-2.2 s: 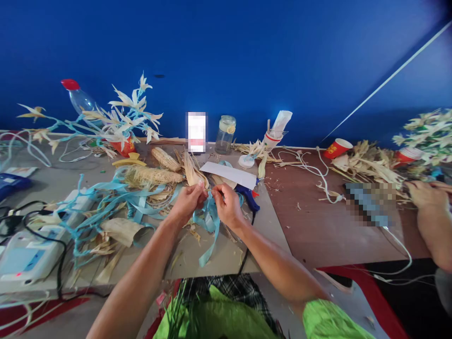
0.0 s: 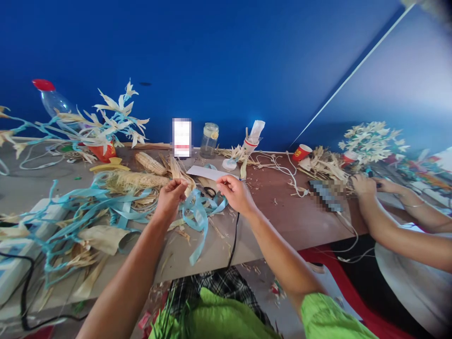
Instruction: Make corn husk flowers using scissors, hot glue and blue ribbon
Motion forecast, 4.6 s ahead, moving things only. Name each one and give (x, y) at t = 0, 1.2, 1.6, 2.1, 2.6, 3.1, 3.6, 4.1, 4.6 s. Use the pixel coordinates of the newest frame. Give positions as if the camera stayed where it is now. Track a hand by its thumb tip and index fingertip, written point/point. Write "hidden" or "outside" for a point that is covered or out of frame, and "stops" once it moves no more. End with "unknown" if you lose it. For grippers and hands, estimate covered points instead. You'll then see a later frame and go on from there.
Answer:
black-handled scissors: (209, 196) hidden (211, 189) (199, 188) (191, 195) (190, 193) (194, 195) (206, 187) (206, 199)
long light blue ribbon: (198, 217) (198, 217) (203, 206) (199, 213) (199, 215) (198, 216) (199, 216) (205, 213) (196, 211)
left hand: (189, 183)/(185, 186) (181, 180)/(177, 184) (179, 180)/(175, 183) (178, 179)/(174, 182) (179, 178)/(175, 183) (180, 179)/(176, 184) (180, 179)/(176, 184) (183, 180)/(181, 185) (190, 182)/(187, 186)

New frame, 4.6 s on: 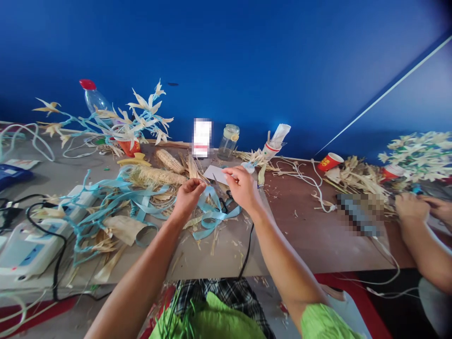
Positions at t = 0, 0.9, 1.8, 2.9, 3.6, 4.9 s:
small corn husk flower piece: (203, 183) (211, 192) (210, 187) (181, 174) stops
long light blue ribbon: (213, 213) (213, 213) (213, 213) (205, 218) (215, 201) (220, 195)
left hand: (208, 183)/(204, 187) (217, 197)/(214, 199) (212, 188)/(214, 191) (182, 171)/(185, 175) stops
right hand: (226, 177)/(220, 172) (215, 194)/(210, 195) (217, 183)/(213, 186) (198, 209)/(191, 194) (197, 232)/(188, 222) (201, 210)/(198, 212)

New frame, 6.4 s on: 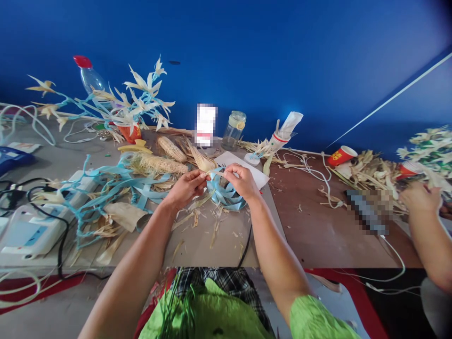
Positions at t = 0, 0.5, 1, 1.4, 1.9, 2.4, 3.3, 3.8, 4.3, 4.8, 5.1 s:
small corn husk flower piece: (206, 176) (212, 184) (213, 185) (213, 184) (212, 184) (208, 176) (210, 176) (209, 176) (211, 178) (209, 177) (212, 180)
narrow corn husk petal: (220, 174) (222, 184) (222, 187) (226, 185) (220, 184) (218, 170) (219, 170) (216, 169) (218, 175) (217, 170) (215, 176)
left hand: (208, 174)/(208, 181) (215, 185)/(214, 192) (216, 187)/(219, 190) (215, 185)/(219, 188) (216, 185)/(210, 190) (212, 175)/(207, 182) (214, 176)/(210, 180) (212, 175)/(208, 179) (213, 179)/(210, 183) (212, 176)/(208, 181) (215, 179)/(212, 183)
right hand: (227, 173)/(226, 178) (230, 183)/(231, 187) (231, 184)/(232, 189) (236, 182)/(237, 186) (226, 178)/(228, 183) (230, 166)/(227, 169) (214, 174)/(214, 178) (218, 170)/(220, 174) (221, 172)/(225, 175) (229, 162)/(226, 172) (217, 175)/(221, 178)

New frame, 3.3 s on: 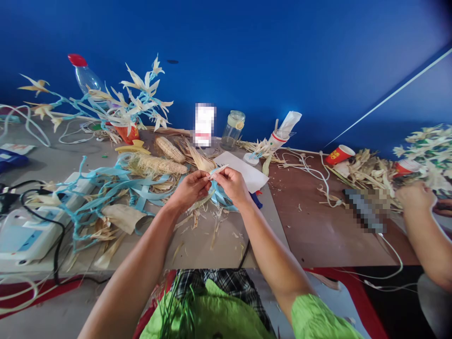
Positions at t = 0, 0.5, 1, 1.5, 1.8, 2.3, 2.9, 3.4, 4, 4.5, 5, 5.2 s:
small corn husk flower piece: (210, 176) (208, 176) (210, 179) (208, 177) (212, 181) (212, 179) (206, 173) (203, 175) (199, 171) (200, 171) (193, 168) (193, 168)
narrow corn husk petal: (218, 170) (216, 170) (217, 175) (217, 171) (215, 177) (220, 175) (212, 165) (210, 163) (203, 160) (203, 160) (195, 158) (195, 158)
long light blue ribbon: (222, 195) (222, 195) (222, 195) (222, 195) (222, 195) (222, 195) (222, 195) (222, 195) (222, 195) (268, 194) (226, 193) (221, 194)
blue hot glue gun: (256, 200) (256, 200) (256, 200) (256, 200) (256, 200) (256, 200) (256, 200) (256, 200) (257, 196) (361, 204) (233, 164) (232, 165)
white paper sheet: (242, 170) (242, 170) (242, 170) (242, 170) (242, 170) (242, 170) (242, 170) (242, 170) (242, 170) (251, 162) (242, 171) (242, 171)
left hand: (213, 177)/(209, 180) (211, 176)/(207, 179) (213, 179)/(210, 183) (211, 176)/(207, 181) (215, 180)/(211, 183) (214, 179)/(211, 183) (209, 175)/(205, 176) (207, 176)/(203, 176) (202, 173)/(200, 174) (203, 174)/(200, 174) (198, 169)/(195, 170) (199, 170)/(195, 170)
right hand: (214, 175)/(213, 179) (217, 171)/(219, 175) (221, 172)/(225, 175) (229, 162)/(226, 172) (217, 175)/(220, 178) (227, 170)/(230, 174) (240, 156)/(236, 167) (261, 201)/(264, 201) (258, 200)/(261, 189) (331, 194)/(306, 184) (229, 185)/(234, 163) (229, 189)/(236, 160)

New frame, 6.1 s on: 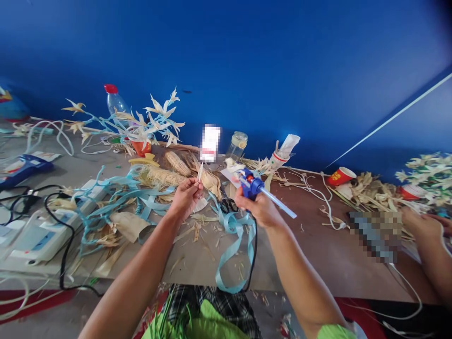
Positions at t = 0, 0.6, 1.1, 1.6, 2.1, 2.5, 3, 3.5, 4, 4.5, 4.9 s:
long light blue ribbon: (227, 231) (230, 253) stops

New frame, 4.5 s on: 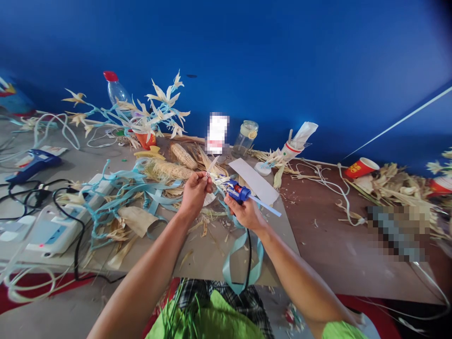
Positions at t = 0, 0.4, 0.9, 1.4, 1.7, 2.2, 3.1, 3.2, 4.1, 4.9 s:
blue hot glue gun: (238, 192) (238, 192) (237, 194) (240, 193) (245, 189) (250, 183) (256, 191) stops
right hand: (225, 199)/(226, 204) (225, 199)/(228, 206) (224, 200)/(228, 206) (227, 198)/(228, 201) (234, 194)/(233, 192) (249, 192)/(254, 185) (213, 214)/(207, 217) (211, 216)/(207, 221) (217, 215)/(214, 216) (233, 190)/(232, 189)

